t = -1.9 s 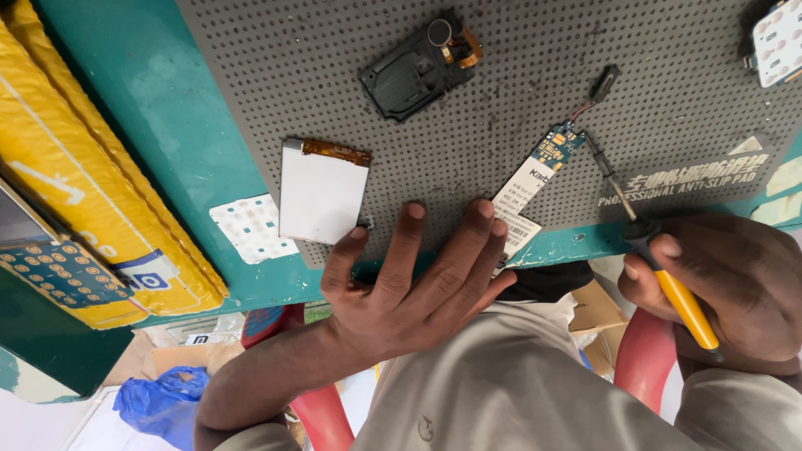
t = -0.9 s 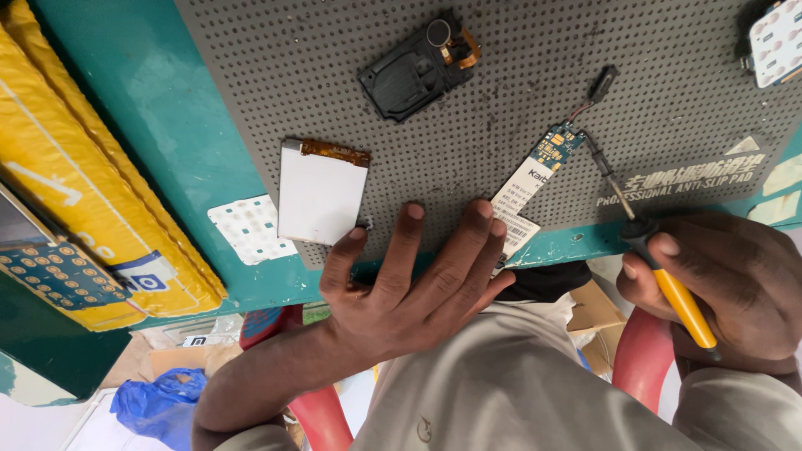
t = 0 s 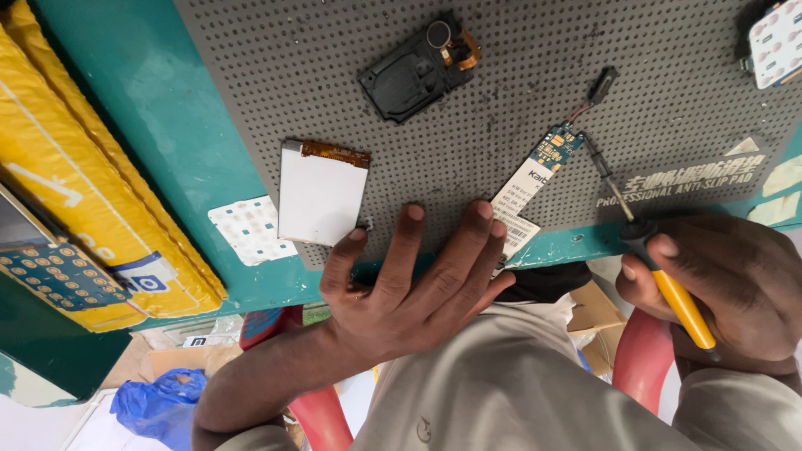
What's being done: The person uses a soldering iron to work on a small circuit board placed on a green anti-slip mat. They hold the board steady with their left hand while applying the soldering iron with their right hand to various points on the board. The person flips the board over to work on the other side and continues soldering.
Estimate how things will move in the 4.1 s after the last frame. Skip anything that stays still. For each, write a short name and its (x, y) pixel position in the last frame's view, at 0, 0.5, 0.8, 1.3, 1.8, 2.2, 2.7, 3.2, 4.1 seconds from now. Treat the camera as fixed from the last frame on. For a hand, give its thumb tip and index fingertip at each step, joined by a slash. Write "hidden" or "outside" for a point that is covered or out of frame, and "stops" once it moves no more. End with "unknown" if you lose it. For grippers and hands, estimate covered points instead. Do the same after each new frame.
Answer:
yellow-handled soldering iron: (644, 247) (647, 247) (649, 249) (652, 246) (695, 244) (781, 237) (717, 274) (687, 294) (665, 265)
circuit board with white label: (513, 204) (515, 204) (514, 206) (514, 205) (515, 200) (521, 218) (525, 222) (527, 232) (520, 208)
left hand: (502, 284)/(491, 220) (493, 286)/(487, 224) (492, 285)/(485, 223) (492, 283)/(484, 223) (497, 278)/(481, 228) (500, 290)/(459, 246) (494, 290)/(453, 254) (501, 295)/(465, 258) (479, 265)/(463, 231)
right hand: (628, 258)/(662, 242) (632, 258)/(669, 245) (638, 260)/(671, 246) (634, 259)/(676, 249) (680, 256)/(722, 229) (757, 264)/outside (664, 263)/(741, 251) (637, 268)/(700, 257) (657, 270)/(694, 256)

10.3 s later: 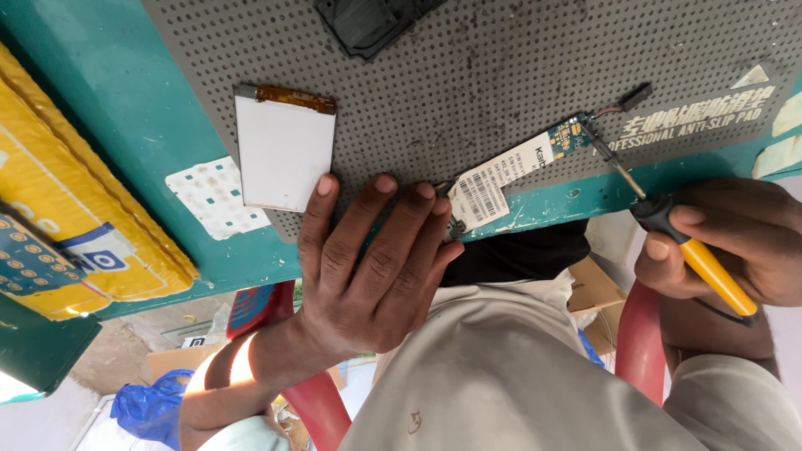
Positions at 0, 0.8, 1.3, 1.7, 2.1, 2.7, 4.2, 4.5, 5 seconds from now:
yellow-handled soldering iron: (663, 222) (662, 222) (663, 219) (670, 218) (667, 219) (663, 216) (703, 214) (696, 217) (709, 220)
right hand: (662, 233)/(692, 199) (662, 229)/(692, 197) (659, 229)/(684, 192) (672, 228)/(687, 203) (666, 232)/(692, 195) (663, 229)/(695, 197) (692, 223)/(735, 199) (695, 219)/(731, 194) (708, 222)/(745, 200)

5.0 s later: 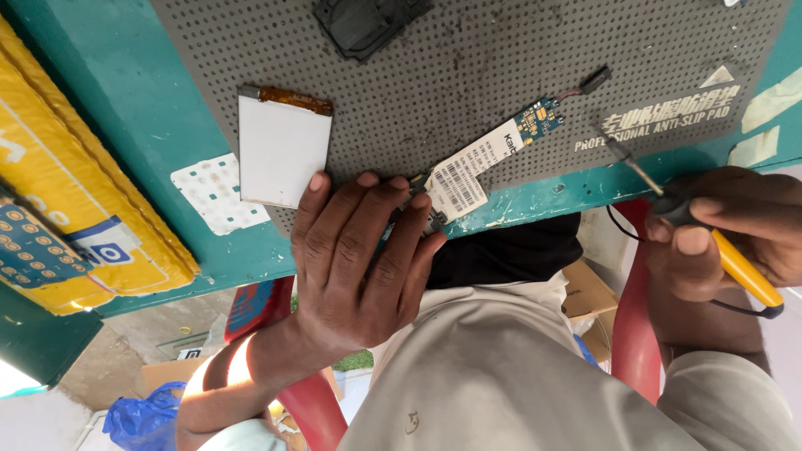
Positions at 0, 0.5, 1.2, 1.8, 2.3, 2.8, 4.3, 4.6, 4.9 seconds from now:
yellow-handled soldering iron: (687, 215) (642, 221) (639, 213) stops
right hand: (687, 217)/(719, 196) (636, 226)/(668, 207) (632, 222)/(663, 195) (632, 219)/(658, 192) (635, 219)/(662, 191) stops

